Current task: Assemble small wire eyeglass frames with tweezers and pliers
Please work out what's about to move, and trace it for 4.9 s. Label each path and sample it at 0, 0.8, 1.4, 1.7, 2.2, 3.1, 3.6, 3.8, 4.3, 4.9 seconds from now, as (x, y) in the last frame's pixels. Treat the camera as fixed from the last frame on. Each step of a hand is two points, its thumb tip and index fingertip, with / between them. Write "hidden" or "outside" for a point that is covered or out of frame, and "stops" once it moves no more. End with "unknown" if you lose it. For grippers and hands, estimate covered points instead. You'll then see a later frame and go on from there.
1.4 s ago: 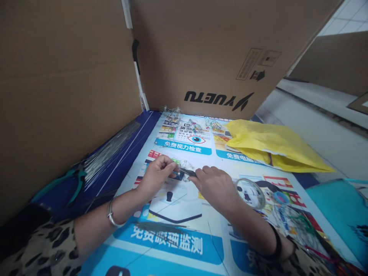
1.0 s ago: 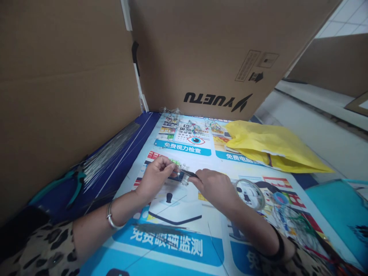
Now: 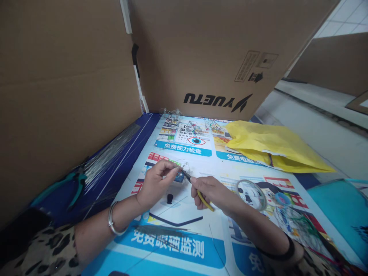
yellow-handled needle-nose pliers: (194, 186) (195, 189) (188, 183) (190, 182) (196, 174) (200, 175) (205, 169) (206, 168) (207, 169) (209, 169)
small silver wire frame with beads: (183, 169) (185, 173) (183, 179) (183, 177) (185, 181) (188, 178) (189, 177) (190, 176) (192, 180) (194, 182)
left hand: (178, 169)/(178, 170) (178, 178)/(182, 177) (177, 164)/(171, 169) (178, 164)/(172, 168) (182, 167)/(175, 170) (182, 159)/(178, 162) (182, 161)/(182, 157) (183, 161)/(182, 165) (180, 165)/(187, 173) (188, 180)/(188, 181)
right hand: (190, 177)/(194, 196) (191, 178)/(194, 200) (189, 184)/(195, 200) (189, 184)/(195, 193) (189, 178)/(187, 174) (192, 179)/(191, 180) (198, 175)/(196, 177) (201, 174)/(198, 176) (202, 175)/(200, 176) (199, 173)/(201, 174)

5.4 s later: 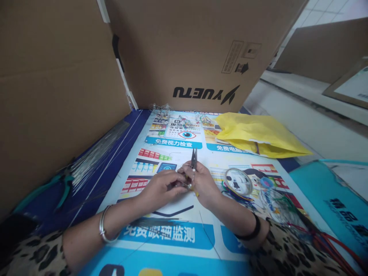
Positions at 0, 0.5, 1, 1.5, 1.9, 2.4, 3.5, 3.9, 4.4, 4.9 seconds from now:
yellow-handled needle-nose pliers: (194, 163) (197, 159) (188, 165) (188, 163) (187, 164) (187, 163) (187, 163) (197, 160) (200, 167) (199, 169)
left hand: (185, 189)/(188, 186) (174, 199)/(180, 189) (172, 208)/(184, 190) (168, 220)/(185, 196) (163, 228)/(179, 205) (158, 223)/(175, 201) (157, 212)/(152, 212) (166, 191)/(165, 197) (185, 173)/(180, 173) (181, 170)/(179, 172)
right hand: (184, 166)/(186, 167) (188, 166)/(188, 163) (182, 175)/(182, 170) (188, 167)/(187, 166) (187, 167)/(188, 166) (186, 167)/(187, 165) (187, 167)/(188, 165) (193, 163)/(192, 162) (199, 172)/(197, 173) (199, 174)/(195, 173)

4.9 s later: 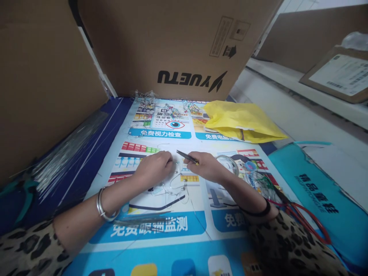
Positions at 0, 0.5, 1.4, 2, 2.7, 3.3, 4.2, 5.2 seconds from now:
right hand: (189, 164)/(185, 164) (186, 165)/(182, 164) (186, 170)/(181, 166) (183, 173)/(180, 170) (189, 174)/(180, 163) (188, 168)/(182, 165) stops

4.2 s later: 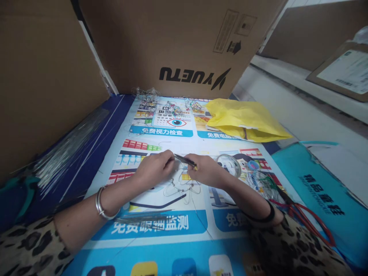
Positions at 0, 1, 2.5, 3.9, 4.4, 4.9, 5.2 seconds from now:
yellow-handled needle-nose pliers: (189, 162) (189, 161) (189, 160) (189, 160) (189, 159) (193, 163) (202, 170)
left hand: (171, 162)/(171, 162) (172, 161)/(171, 163) (174, 163)/(172, 166) (178, 179)/(178, 184) (179, 176)/(177, 170) (177, 172)/(177, 168) (170, 179)/(177, 173)
right hand: (191, 168)/(183, 164) (191, 168)/(183, 164) (191, 167)/(184, 164) (190, 167)/(184, 164) (190, 166)/(183, 163) (195, 170)/(187, 166) (203, 176)/(197, 176)

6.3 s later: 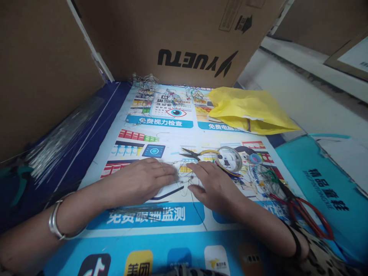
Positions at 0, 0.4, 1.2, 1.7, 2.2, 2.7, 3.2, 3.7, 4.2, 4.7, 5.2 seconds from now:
small silver wire frame with beads: (183, 174) (182, 177) (179, 177) (178, 177) (177, 176) (180, 175) (178, 176) (176, 178) (178, 170) (174, 169) (173, 168)
left hand: (164, 185)/(182, 180) (165, 184)/(181, 182) (173, 180)/(176, 168) (168, 189)/(173, 192) (167, 188)/(168, 188) (165, 184)/(170, 181) (163, 182)/(169, 181) (162, 183)/(172, 180) (171, 175)/(173, 171) (173, 175)/(170, 168) (170, 169)/(166, 164)
right hand: (194, 184)/(188, 165) (197, 184)/(190, 180) (187, 180)/(189, 180) (186, 182)/(185, 184) (183, 188)/(183, 186) (188, 176)/(190, 173) (182, 170)/(179, 158) (181, 172)/(177, 171) (182, 171)/(183, 167) (177, 174)/(172, 165) (174, 177)/(169, 162)

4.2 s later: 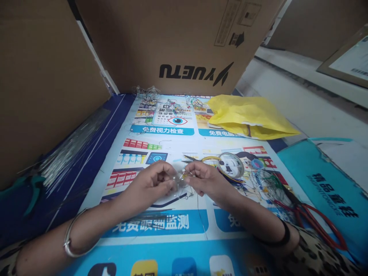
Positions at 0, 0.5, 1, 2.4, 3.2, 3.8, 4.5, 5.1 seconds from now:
small silver wire frame with beads: (180, 177) (177, 176) (175, 176) (175, 177) (173, 179) (172, 181) (169, 178) (168, 176)
left hand: (174, 182)/(175, 178) (175, 182)/(172, 175) (173, 176)/(169, 171) (172, 180)/(171, 175) (172, 177)/(176, 180) (169, 182)/(169, 179) (157, 178)/(167, 175) (158, 177)/(166, 173)
right hand: (184, 178)/(185, 174) (180, 181)/(175, 172) (176, 185)/(172, 169) (179, 182)/(175, 176) (176, 180)/(176, 173) (177, 178)/(176, 173) (174, 184)/(172, 172) (171, 180)/(167, 173)

